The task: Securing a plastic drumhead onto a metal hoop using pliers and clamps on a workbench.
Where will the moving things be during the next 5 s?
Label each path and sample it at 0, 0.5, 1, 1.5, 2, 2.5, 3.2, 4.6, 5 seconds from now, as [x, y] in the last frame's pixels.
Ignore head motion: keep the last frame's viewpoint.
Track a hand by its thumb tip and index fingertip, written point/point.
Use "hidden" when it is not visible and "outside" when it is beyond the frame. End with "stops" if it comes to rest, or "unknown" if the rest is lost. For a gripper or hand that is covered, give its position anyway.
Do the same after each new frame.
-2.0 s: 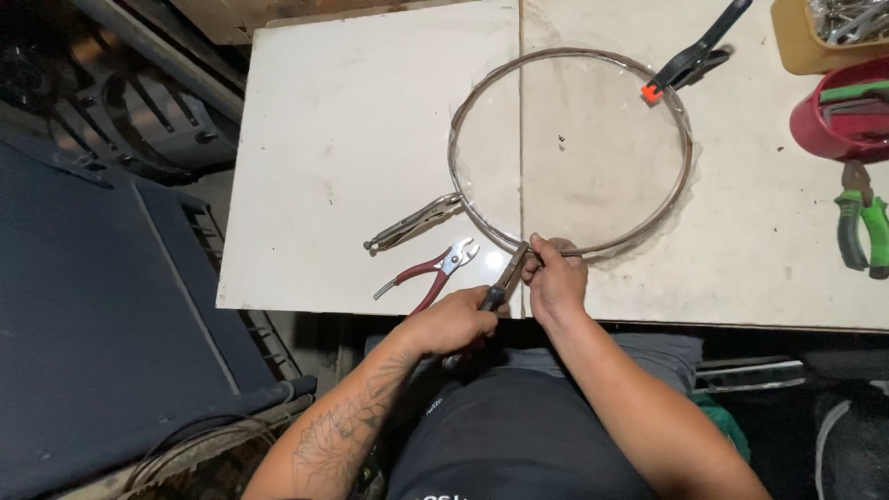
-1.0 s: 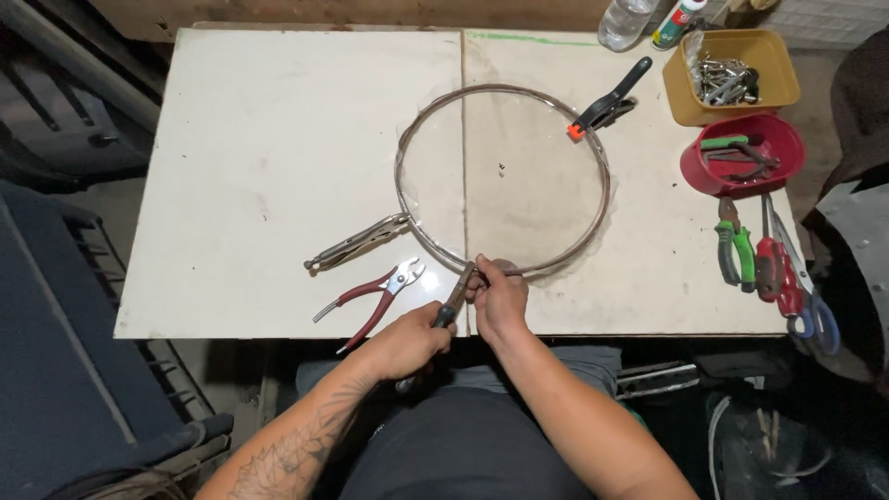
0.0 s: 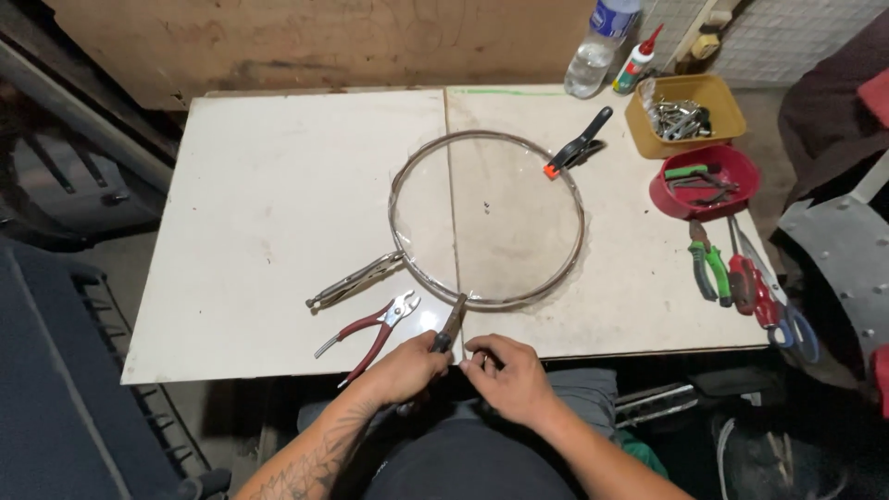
metal hoop with clear drumhead: [486, 218] [485, 217] [491, 215] [491, 213] [493, 211] [494, 212] [520, 227] [536, 218] [539, 221]
red-handled slip-joint pliers: [379, 322] [379, 322] [379, 322] [379, 322] [381, 319] [375, 326] [388, 330] [441, 271] [439, 269]
red and black long-nose pliers: [444, 339] [445, 339] [447, 338] [450, 341] [455, 340] [459, 334] [468, 348] [488, 350] [486, 349]
silver locking pliers: [356, 281] [356, 281] [356, 281] [356, 281] [356, 281] [359, 283] [372, 274] [387, 279] [387, 279]
black spring clamp with orange tips: [578, 146] [578, 146] [578, 146] [578, 146] [578, 146] [575, 149] [616, 180] [629, 168] [629, 168]
left hand: [439, 364]/[442, 364] [447, 363]/[442, 365] [452, 367]/[446, 365] [461, 347]/[459, 352] [393, 356]/[353, 311] [389, 357]/[376, 368] [373, 373]/[394, 356] [450, 307]/[462, 283] [448, 306]/[461, 280]
right hand: [466, 363]/[467, 352] [467, 365]/[464, 352] [469, 358]/[470, 347] [399, 418]/[404, 366] [421, 416]/[424, 404] [424, 404]/[430, 400] [430, 411]/[452, 419] [453, 414]/[448, 413] [450, 419]/[435, 435]

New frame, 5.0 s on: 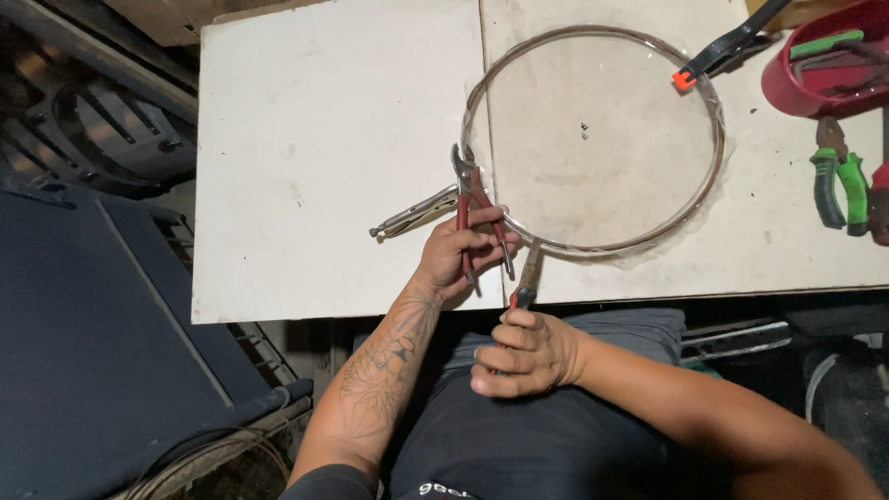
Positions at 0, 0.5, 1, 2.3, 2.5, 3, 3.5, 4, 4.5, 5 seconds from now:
red-handled slip-joint pliers: [474, 204] [476, 207] [477, 207] [478, 204] [478, 205] [478, 202] [444, 260] [464, 277] [463, 258] [457, 259]
silver locking pliers: [417, 212] [417, 212] [417, 212] [417, 212] [417, 212] [417, 212] [423, 219] [407, 207] [398, 197] [397, 202]
left hand: [487, 244]/[501, 214] [486, 246]/[500, 217] [494, 248]/[504, 223] [522, 233]/[498, 237] [520, 232]/[497, 236] [520, 231]/[496, 234] [451, 298]/[453, 283] [445, 322]/[474, 298] [445, 302]/[472, 293] [430, 298]/[433, 300]
right hand: [484, 368]/[467, 385] [475, 365]/[451, 387] [478, 369]/[451, 387] [484, 374]/[463, 392] [482, 366]/[462, 380] [474, 373]/[476, 356] [475, 365]/[474, 354] [462, 353]/[486, 359] [470, 364]/[509, 376] [460, 358]/[484, 367]

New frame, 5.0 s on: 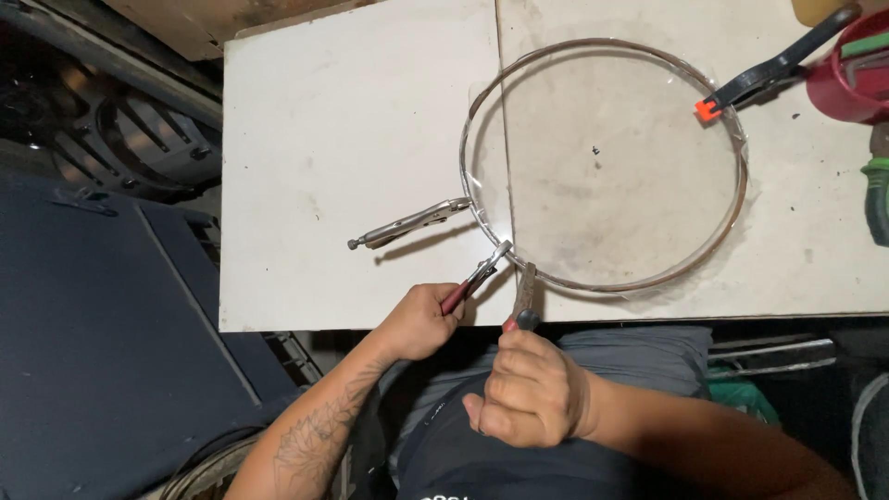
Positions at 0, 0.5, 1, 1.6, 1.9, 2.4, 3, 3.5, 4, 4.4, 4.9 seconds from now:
metal hoop with clear drumhead: [603, 164] [607, 155] [600, 164] [598, 168] [601, 169] [598, 173] [603, 165] [602, 167] [606, 173] [610, 182] [605, 167]
red-handled slip-joint pliers: [469, 285] [453, 284] [469, 291] [462, 293] [456, 287] [455, 282] [476, 290] [475, 295] [467, 292] [455, 277] [421, 258]
red and black long-nose pliers: [524, 319] [524, 319] [516, 322] [515, 321] [515, 325] [512, 320] [514, 316] [513, 315] [513, 311] [518, 324] [503, 299]
silver locking pliers: [410, 224] [404, 212] [400, 216] [406, 221] [405, 223] [406, 221] [403, 212] [405, 214] [418, 223] [416, 228] [413, 202]
black spring clamp with orange tips: [764, 76] [774, 70] [767, 81] [764, 84] [765, 86] [760, 91] [772, 87] [770, 93] [771, 94] [786, 106] [787, 103]
left hand: [445, 318]/[447, 321] [455, 314]/[468, 308] [445, 327]/[470, 319] [442, 328]/[473, 321] [438, 323]/[468, 316] [432, 316]/[425, 312] [452, 325]/[482, 315] [452, 326]/[454, 330] [452, 327]/[468, 327] [442, 311]/[444, 317] [415, 289]/[406, 270]
right hand: [468, 397]/[492, 407] [468, 399]/[509, 415] [458, 406]/[501, 421] [456, 398]/[491, 412] [461, 402]/[498, 417] [461, 395]/[490, 410] [456, 394]/[488, 408] [457, 390]/[484, 402] [458, 385]/[476, 388] [467, 401]/[500, 414] [459, 375]/[484, 371]

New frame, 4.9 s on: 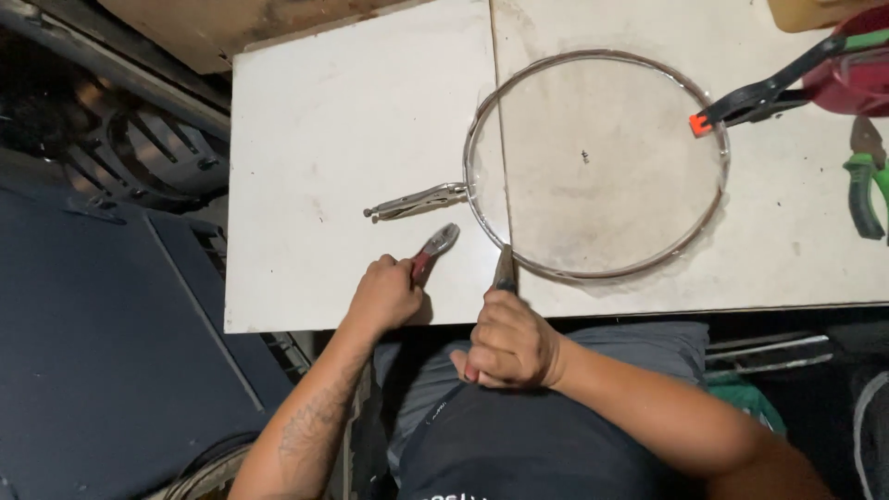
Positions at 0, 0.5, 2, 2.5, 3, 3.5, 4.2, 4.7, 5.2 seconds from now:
metal hoop with clear drumhead: [596, 164] [592, 160] [588, 161] [588, 158] [588, 159] [588, 160] [590, 162] [584, 169] [580, 173]
red-handled slip-joint pliers: [424, 260] [423, 250] [423, 250] [423, 250] [423, 250] [423, 250] [423, 250] [426, 251] [446, 291]
red and black long-nose pliers: [501, 292] [497, 298] [495, 319] [510, 319] [513, 316] [515, 310] [518, 306] [520, 312] [521, 315]
left hand: [417, 290]/[409, 273] [488, 303]/[492, 327] [494, 359]/[502, 350] [501, 364]/[509, 354] [513, 362]/[518, 357] [520, 346]/[518, 347] [520, 329]/[513, 323] [436, 287]/[403, 253] [454, 311]/[447, 326]
right hand: [460, 363]/[484, 361] [459, 361]/[479, 363] [545, 253]/[563, 257] [546, 245]/[560, 257] [549, 244]/[558, 260] [549, 245]/[550, 265] [473, 397]/[450, 360] [477, 398]/[478, 380] [470, 385]/[493, 398]

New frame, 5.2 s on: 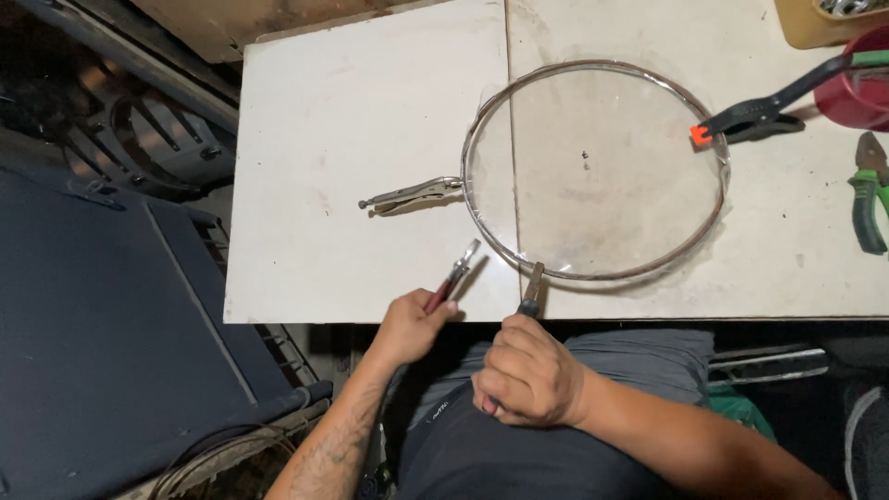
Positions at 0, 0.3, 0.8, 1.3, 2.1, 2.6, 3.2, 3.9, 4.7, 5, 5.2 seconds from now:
metal hoop with clear drumhead: [593, 168] [603, 178] [620, 183] [621, 180] [628, 179] [626, 179] [628, 176] [641, 182] stops
red-handled slip-joint pliers: [449, 285] [458, 286] [465, 267] [464, 262] [465, 263] [468, 264] [473, 265] [481, 270] stops
red and black long-nose pliers: [528, 308] [528, 313] [534, 310] [532, 303] [535, 305] [533, 300] stops
silver locking pliers: [413, 194] [412, 179] [426, 166] [428, 160] [436, 159] [437, 153] [439, 143] [453, 144] stops
black spring clamp with orange tips: [756, 112] [772, 142] [800, 154] [802, 153] [806, 159] [807, 162] [811, 164] [822, 181] stops
left hand: [456, 306]/[447, 321] [440, 327]/[467, 309] [450, 308]/[477, 297] [442, 302]/[467, 301] [443, 297]/[467, 300] [444, 298]/[458, 301] [455, 306]/[482, 301] [464, 299]/[462, 308] [462, 311]/[487, 313] [461, 305]/[459, 305] [462, 309]/[471, 311]
right hand: [475, 376]/[497, 390] [477, 386]/[499, 395] [482, 383]/[514, 400] [484, 379]/[516, 401] [487, 375]/[517, 390] [483, 371]/[516, 383] [480, 363]/[514, 373] [480, 364]/[509, 382] [482, 358]/[516, 370] stops

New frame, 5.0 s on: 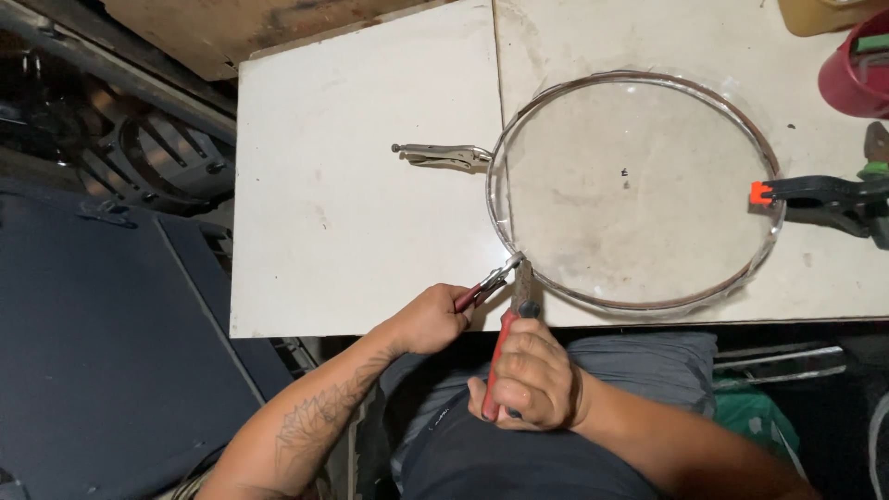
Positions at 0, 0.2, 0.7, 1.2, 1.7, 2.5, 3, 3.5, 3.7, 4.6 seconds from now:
metal hoop with clear drumhead: [635, 189] [636, 188] [640, 192] [636, 197] [597, 177] [583, 163] stops
red-handled slip-joint pliers: [482, 287] [479, 286] [465, 268] [457, 255] [423, 252] stops
red and black long-nose pliers: [522, 312] [524, 312] [530, 316] [529, 322] [510, 310] [498, 305] [492, 298] [495, 301] [499, 301] [505, 318]
silver locking pliers: [443, 156] [444, 155] [446, 160] [441, 167] [412, 169] [407, 156] [412, 150] stops
black spring clamp with orange tips: [822, 190] [824, 190] [831, 192] [829, 192] [776, 149] [769, 146] [773, 136] stops
left hand: [459, 318]/[456, 318] [459, 322]/[468, 324] [448, 298]/[449, 301] [438, 288]/[446, 294] [417, 286]/[414, 282] [502, 329]/[509, 342] [500, 309]/[496, 326] [496, 305]/[502, 308] [521, 333]/[511, 303] [508, 359]/[513, 328]
right hand: [474, 380]/[504, 392] [477, 381]/[508, 395] [483, 390]/[520, 400] [483, 398]/[520, 406] [469, 378]/[500, 383] [455, 370]/[475, 366] [554, 303]/[560, 284] [561, 256]/[565, 253] [554, 254]/[560, 253] [551, 244]/[567, 262]

